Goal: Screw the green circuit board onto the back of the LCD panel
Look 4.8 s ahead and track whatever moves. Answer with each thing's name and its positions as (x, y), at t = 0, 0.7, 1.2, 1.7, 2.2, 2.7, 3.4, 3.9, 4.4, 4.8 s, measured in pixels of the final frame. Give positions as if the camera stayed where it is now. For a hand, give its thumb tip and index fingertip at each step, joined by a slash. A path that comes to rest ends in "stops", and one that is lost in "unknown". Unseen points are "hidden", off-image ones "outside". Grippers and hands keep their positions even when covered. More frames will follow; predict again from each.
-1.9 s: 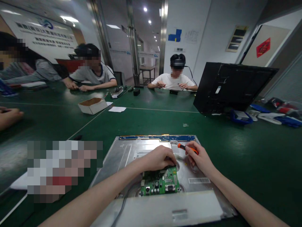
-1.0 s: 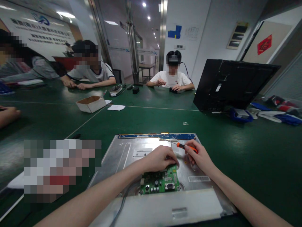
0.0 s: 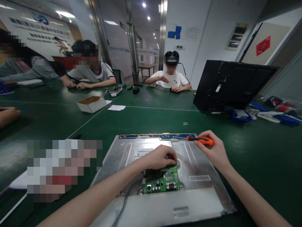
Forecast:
orange and black screwdriver: (195, 139) (184, 138) (183, 142) (181, 143) (182, 145) (182, 147) stops
right hand: (193, 142)/(198, 139) (181, 141)/(182, 130) (179, 145)/(180, 136) (177, 147)/(179, 137) (178, 151)/(178, 145) (180, 152)/(179, 146) (183, 153)/(178, 146) (182, 152)/(178, 144) (181, 150)/(179, 145) (185, 152)/(180, 147)

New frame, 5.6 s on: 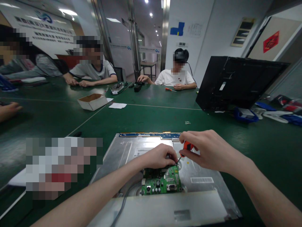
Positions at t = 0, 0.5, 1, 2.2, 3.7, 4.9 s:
right hand: (183, 150)/(183, 147) (187, 153)/(181, 148) (183, 152)/(183, 148) (182, 150)/(184, 148) (188, 154)/(182, 149) (184, 151)/(183, 148)

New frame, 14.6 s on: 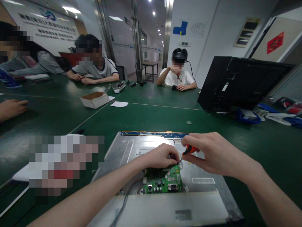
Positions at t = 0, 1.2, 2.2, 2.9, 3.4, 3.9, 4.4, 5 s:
right hand: (186, 155)/(188, 152) (184, 151)/(183, 144) (187, 154)/(186, 147) (186, 151)/(189, 150) (185, 153)/(190, 150) (185, 148)/(190, 147) stops

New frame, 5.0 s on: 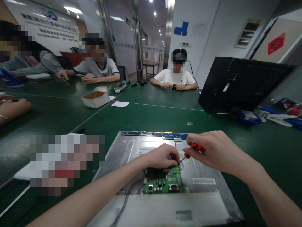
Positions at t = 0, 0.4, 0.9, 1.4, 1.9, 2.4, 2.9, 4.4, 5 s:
right hand: (187, 150)/(191, 149) (186, 152)/(191, 150) (186, 151)/(190, 148) (186, 152)/(189, 149) (188, 149)/(189, 146) (190, 148)/(187, 143) (190, 150)/(187, 145) stops

